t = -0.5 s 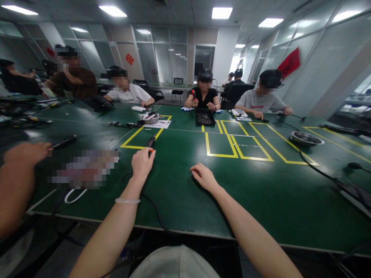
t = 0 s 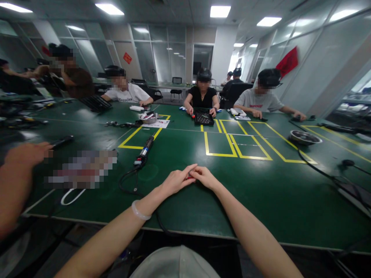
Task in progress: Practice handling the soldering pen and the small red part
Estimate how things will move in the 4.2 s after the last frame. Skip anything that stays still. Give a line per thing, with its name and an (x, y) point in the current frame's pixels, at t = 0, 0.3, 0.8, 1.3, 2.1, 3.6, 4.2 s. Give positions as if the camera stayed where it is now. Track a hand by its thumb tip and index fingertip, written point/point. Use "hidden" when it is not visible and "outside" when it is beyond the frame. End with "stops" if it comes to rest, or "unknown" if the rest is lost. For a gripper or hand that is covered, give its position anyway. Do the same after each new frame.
black corded soldering pen with blue label: (145, 151) (145, 151) (145, 151) (147, 147) (171, 153) (193, 162) (189, 159)
small red part: hidden hidden (192, 172) (191, 170) (189, 171) (185, 169) hidden
left hand: (193, 180)/(196, 165) (193, 180)/(197, 164) (190, 173)/(195, 160) (155, 158)/(149, 151) (171, 167)/(166, 159) (189, 176)/(188, 167) (184, 173)/(180, 165)
right hand: (190, 173)/(191, 178) (190, 175)/(190, 175) (193, 169)/(194, 172) (193, 170)/(196, 169) (190, 171)/(193, 171) (189, 174)/(188, 175) (194, 171)/(190, 170)

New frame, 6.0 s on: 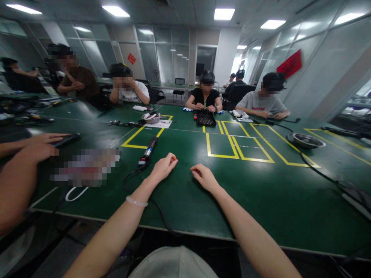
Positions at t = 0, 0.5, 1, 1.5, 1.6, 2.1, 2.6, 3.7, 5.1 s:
black corded soldering pen with blue label: (148, 153) (148, 153) (148, 153) (150, 150) (150, 150) (161, 151) (189, 160) (195, 160) (145, 148)
small red part: (173, 158) (190, 173) (191, 173) (191, 172) (191, 171) (193, 168) (188, 171) (186, 170) hidden
left hand: (176, 160)/(176, 160) (192, 177)/(190, 177) (191, 176)/(192, 174) (152, 160)/(144, 156) (152, 161)/(144, 160) (163, 165)/(157, 160) (184, 177)/(184, 166) (190, 176)/(187, 169) (146, 160)/(142, 159)

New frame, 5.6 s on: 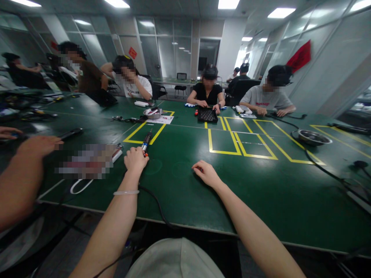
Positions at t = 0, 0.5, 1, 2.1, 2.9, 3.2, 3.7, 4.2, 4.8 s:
black corded soldering pen with blue label: (146, 143) (146, 143) (146, 143) (146, 143) (154, 146) (180, 150) (195, 157) stops
small red part: (145, 154) (163, 150) (192, 168) (193, 166) (191, 166) (190, 168) hidden hidden (191, 164)
left hand: (148, 157)/(143, 153) (164, 152)/(164, 150) (194, 174)/(195, 168) (153, 154)/(147, 149) (158, 158)/(151, 154) (178, 165)/(175, 156) (190, 174)/(190, 162) (190, 175)/(190, 162) (193, 172)/(191, 162)
right hand: (195, 169)/(193, 170) (195, 169)/(192, 169) (191, 168)/(194, 168) (194, 167)/(196, 165) (193, 169)/(193, 167) (192, 170)/(192, 166) (191, 172)/(190, 171) (193, 171)/(188, 170) (196, 168)/(191, 162)

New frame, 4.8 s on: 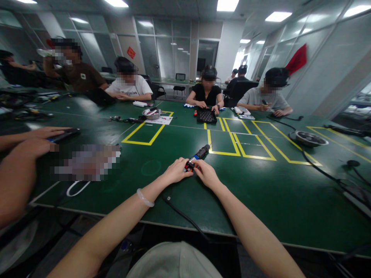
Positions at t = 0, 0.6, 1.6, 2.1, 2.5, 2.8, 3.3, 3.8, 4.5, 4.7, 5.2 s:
black corded soldering pen with blue label: (197, 158) (177, 150) (150, 147) (150, 147) (150, 147) (150, 147) (148, 146) (153, 146) (188, 156) (193, 158) (193, 158)
left hand: (192, 174)/(190, 164) (171, 165)/(168, 156) (149, 156)/(146, 155) (190, 164)/(195, 163) (196, 167)/(201, 161) (180, 158)/(185, 154) (149, 157)/(141, 155) (154, 161)/(146, 157) (184, 171)/(178, 164) (187, 174)/(183, 166) (187, 174)/(183, 166)
right hand: (195, 169)/(191, 163) (196, 169)/(193, 162) (196, 170)/(192, 163) (196, 164)/(194, 168) (196, 165)/(196, 169) (196, 167)/(196, 166) (200, 162)/(199, 165) (196, 166)/(199, 165) (190, 171)/(191, 171) (189, 172)/(190, 172) (191, 175)/(190, 173)

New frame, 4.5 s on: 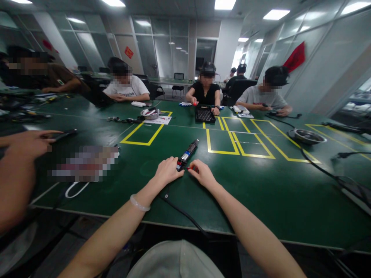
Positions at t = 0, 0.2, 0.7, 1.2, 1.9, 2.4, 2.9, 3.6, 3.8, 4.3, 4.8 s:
black corded soldering pen with blue label: (187, 155) (192, 157) (192, 157) (194, 157) (194, 155) (174, 150) (146, 145) (144, 148) stops
small red part: (187, 169) (186, 168) hidden hidden hidden hidden hidden (170, 156) (193, 164) stops
left hand: (183, 170)/(178, 164) (186, 173)/(182, 166) (187, 173)/(183, 166) (187, 173)/(185, 160) (190, 169)/(185, 164) (170, 163)/(165, 158) (145, 156)/(138, 152) (170, 157)/(173, 154) (192, 161)/(196, 156) (195, 161)/(200, 156) (194, 165)/(194, 164)
right hand: (190, 170)/(190, 170) (189, 172)/(189, 171) (191, 175)/(190, 173) (190, 172)/(187, 172) (194, 168)/(191, 167) (196, 168)/(193, 169) (195, 169)/(193, 170) (194, 168)/(192, 169) (196, 162)/(193, 167) (197, 161)/(196, 168) (196, 164)/(196, 165)

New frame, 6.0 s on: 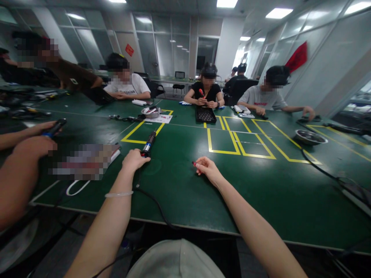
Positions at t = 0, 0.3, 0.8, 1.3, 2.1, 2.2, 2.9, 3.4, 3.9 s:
black corded soldering pen with blue label: (148, 144) (162, 146) (191, 154) (195, 156) (196, 155) (194, 154) (144, 143) stops
small red part: (195, 164) (193, 164) (188, 167) (186, 165) hidden hidden hidden hidden hidden
left hand: (150, 158)/(141, 154) (162, 161)/(155, 153) (186, 171)/(183, 161) (189, 174)/(186, 163) (189, 170)/(186, 164) (187, 169)/(184, 162) (146, 154)/(137, 153) (143, 156)/(137, 153) (143, 153)/(139, 153)
right hand: (196, 165)/(197, 163) (194, 166)/(196, 165) (190, 170)/(190, 170) (191, 172)/(189, 171) (193, 170)/(190, 169) (194, 169)/(192, 168) stops

